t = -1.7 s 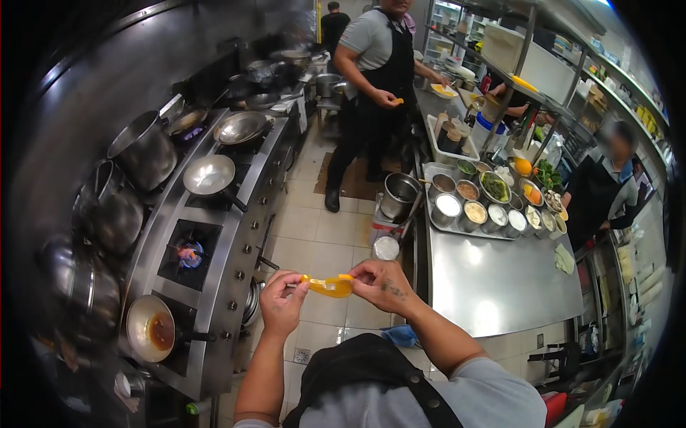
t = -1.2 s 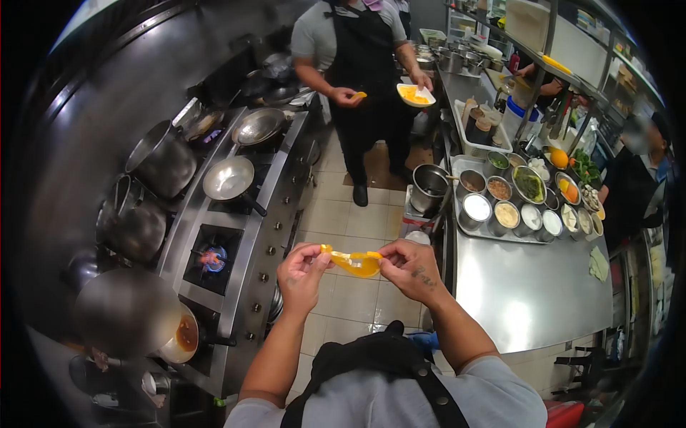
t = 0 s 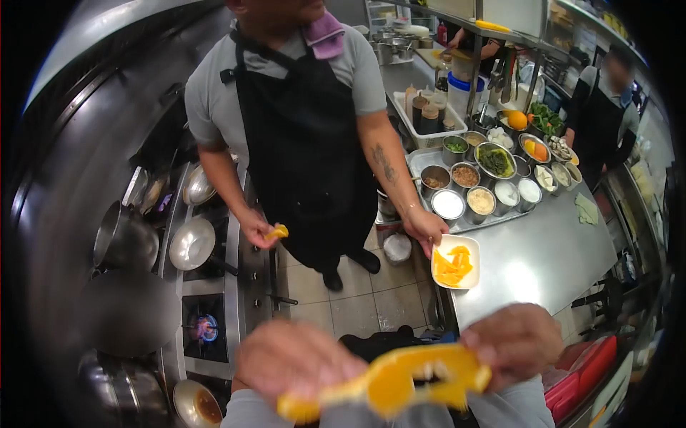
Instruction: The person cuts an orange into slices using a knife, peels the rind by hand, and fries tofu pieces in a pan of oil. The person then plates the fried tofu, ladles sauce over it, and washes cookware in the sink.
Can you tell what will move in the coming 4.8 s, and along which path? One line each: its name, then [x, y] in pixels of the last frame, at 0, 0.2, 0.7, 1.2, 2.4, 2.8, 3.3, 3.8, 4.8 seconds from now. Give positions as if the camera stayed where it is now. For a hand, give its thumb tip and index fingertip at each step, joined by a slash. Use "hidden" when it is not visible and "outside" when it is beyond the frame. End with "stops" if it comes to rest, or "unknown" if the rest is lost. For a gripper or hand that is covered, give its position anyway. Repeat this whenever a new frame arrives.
large orange slice with loose rind: [394, 379] outside outside [468, 403] [485, 333] [473, 345] [436, 371] [416, 379] [416, 377]
left hand: [313, 404]/[308, 385] outside outside [445, 398]/[445, 381] [474, 342]/[470, 337] [464, 355]/[460, 350] [433, 382]/[425, 376] [412, 390]/[406, 386] [408, 387]/[404, 382]
right hand: [467, 364]/[471, 350] outside outside [495, 403]/[508, 393] [497, 340]/[493, 333] [489, 346]/[486, 338] [462, 372]/[458, 364] [493, 304]/[495, 295] [428, 378]/[421, 366]

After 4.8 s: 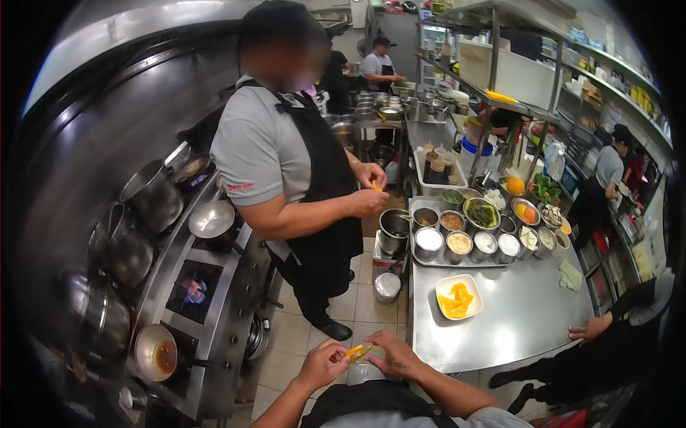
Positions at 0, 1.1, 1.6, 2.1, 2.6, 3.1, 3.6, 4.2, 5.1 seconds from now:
large orange slice with loose rind: [357, 352] [324, 368] [321, 374] [325, 372] [339, 370] [356, 367] [374, 377] [399, 368] outside
left hand: [348, 359]/[346, 353] [312, 368]/[308, 363] [313, 371]/[309, 369] [317, 373]/[316, 368] [330, 368]/[329, 362] [344, 365]/[342, 359] [362, 374]/[359, 369] [380, 353]/[381, 350] outside
right hand: [367, 359]/[364, 343] [348, 369]/[347, 365] [336, 377]/[337, 372] [374, 368]/[377, 360] [396, 354]/[401, 345] [398, 355]/[404, 349] [390, 390]/[392, 377] [422, 381]/[424, 378] outside

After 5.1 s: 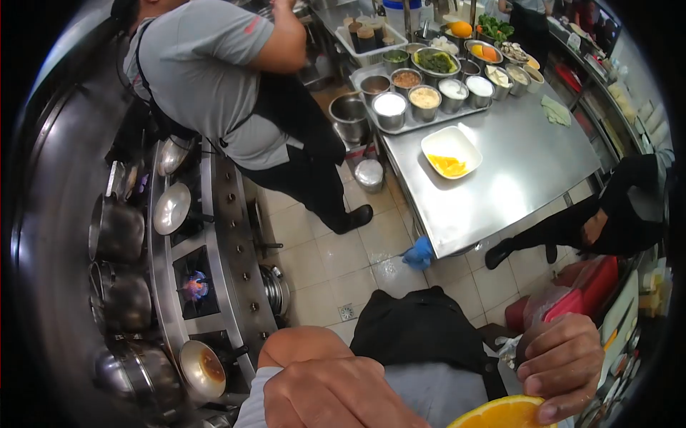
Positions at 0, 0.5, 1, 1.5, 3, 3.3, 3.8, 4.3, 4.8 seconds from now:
large orange slice with loose rind: [504, 415] [392, 388] [438, 280] [413, 186] [432, 173] [439, 181] [445, 181] [467, 173] [428, 182]
small orange slice: hidden hidden hidden hidden hidden hidden hidden [482, 146] [482, 121]
white square bowl of orange slices: [451, 152] [451, 152] [451, 152] [451, 152] [451, 152] [451, 152] [451, 152] [474, 149] [483, 137]
left hand: outside [269, 424]/[262, 420] [358, 343]/[361, 304] [389, 184]/[394, 181] [421, 169]/[421, 172] [427, 174]/[429, 175] [435, 175]/[436, 177] [456, 167]/[457, 168] [415, 179]/[417, 179]
right hand: [523, 406]/[533, 412] [430, 377]/[430, 357] [450, 292]/[434, 273] [432, 190]/[428, 194] [470, 169]/[471, 165] [471, 167]/[471, 162] [467, 173]/[468, 166] [486, 164]/[487, 159] [487, 125]/[490, 123]

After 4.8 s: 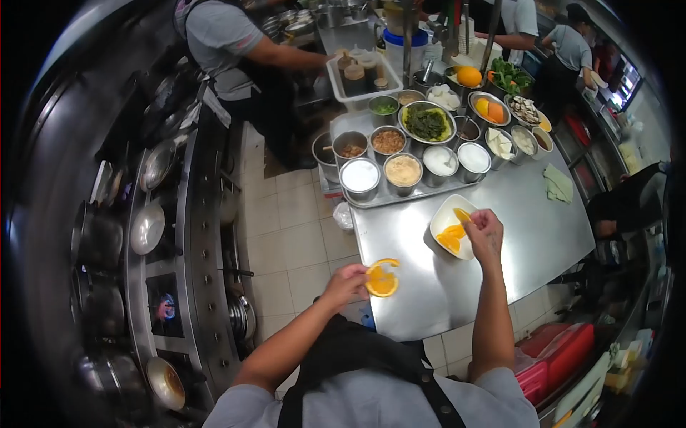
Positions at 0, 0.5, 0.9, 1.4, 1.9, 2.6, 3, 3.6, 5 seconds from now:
large orange slice with loose rind: [382, 279] [269, 317] [256, 334] [247, 329] [248, 335] [209, 394] [187, 406] [163, 313] [134, 216]
small orange slice: [462, 216] [365, 175] [357, 175] [367, 161] [255, 315] hidden hidden hidden hidden
long-handled wire mesh skimmer: hidden hidden hidden hidden hidden [107, 196] [107, 196] [107, 196] [110, 172]
left hand: [367, 276]/[371, 274] [258, 324]/[259, 319] [247, 343]/[246, 339] [237, 337]/[238, 329] [236, 345]/[236, 339] [204, 403]/[203, 397] [183, 414]/[182, 410] [156, 320]/[158, 315] [128, 222]/[129, 222]
right hand: [465, 223]/[471, 219] [368, 180]/[372, 172] [362, 178]/[363, 170] [372, 163]/[373, 158] [269, 328]/[262, 294] outside [117, 425]/[117, 427] [273, 241]/[270, 232] [124, 138]/[129, 142]

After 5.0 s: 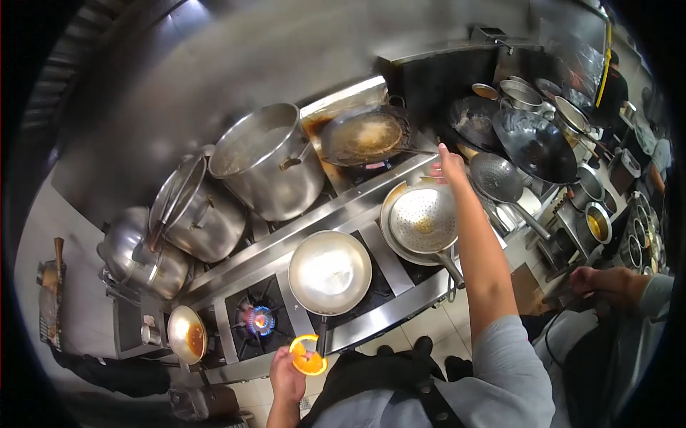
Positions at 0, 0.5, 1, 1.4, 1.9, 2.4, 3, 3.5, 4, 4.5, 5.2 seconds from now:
large orange slice with loose rind: [308, 357] [301, 363] [298, 361] [297, 362] [310, 345] [353, 344] [367, 371] [368, 367] [365, 372] [365, 377] [355, 381]
long-handled wire mesh skimmer: [372, 135] [370, 134] [369, 131] [377, 133] [423, 194] [422, 220] [422, 220] [422, 220] [422, 220] [422, 220] [438, 216]
fried tofu pieces: hidden hidden [370, 130] [378, 132] [424, 191] [421, 218] [421, 218] [421, 218] [421, 218] [421, 218] [438, 214]
left hand: [291, 356]/[293, 351] [283, 366]/[285, 361] [281, 364]/[283, 359] [279, 364]/[280, 359] [294, 339]/[297, 335] [336, 339]/[337, 335] [349, 370]/[348, 367] [351, 367]/[351, 360] [347, 374]/[346, 368] [348, 379]/[348, 374] [338, 383]/[337, 377]
right hand: [440, 146]/[439, 154] [391, 158]/[391, 162] [396, 160]/[398, 163] [400, 164]/[401, 168] [445, 293]/[442, 299] [452, 317]/[449, 320] [442, 297]/[437, 295] [443, 295]/[439, 296] [438, 299]/[440, 293] [443, 295]/[439, 296] [451, 292]/[439, 302]

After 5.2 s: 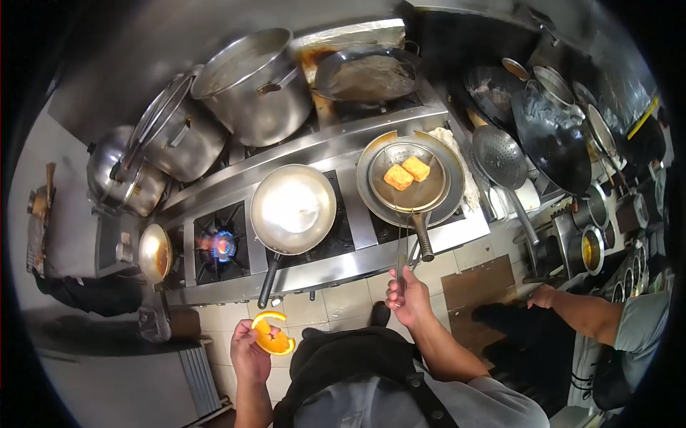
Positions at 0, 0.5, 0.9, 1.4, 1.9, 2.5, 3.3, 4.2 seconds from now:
large orange slice with loose rind: [272, 336] [244, 356] outside outside outside outside outside outside
long-handled wire mesh skimmer: [407, 177] [359, 172] [213, 369] outside hidden hidden hidden hidden
fried tofu pieces: [407, 173] [347, 177] [203, 381] outside hidden hidden hidden hidden
left hand: [254, 333]/[255, 326] [230, 357]/[228, 351] unknown
right hand: [406, 267]/[390, 274] [425, 287]/[422, 289] unknown

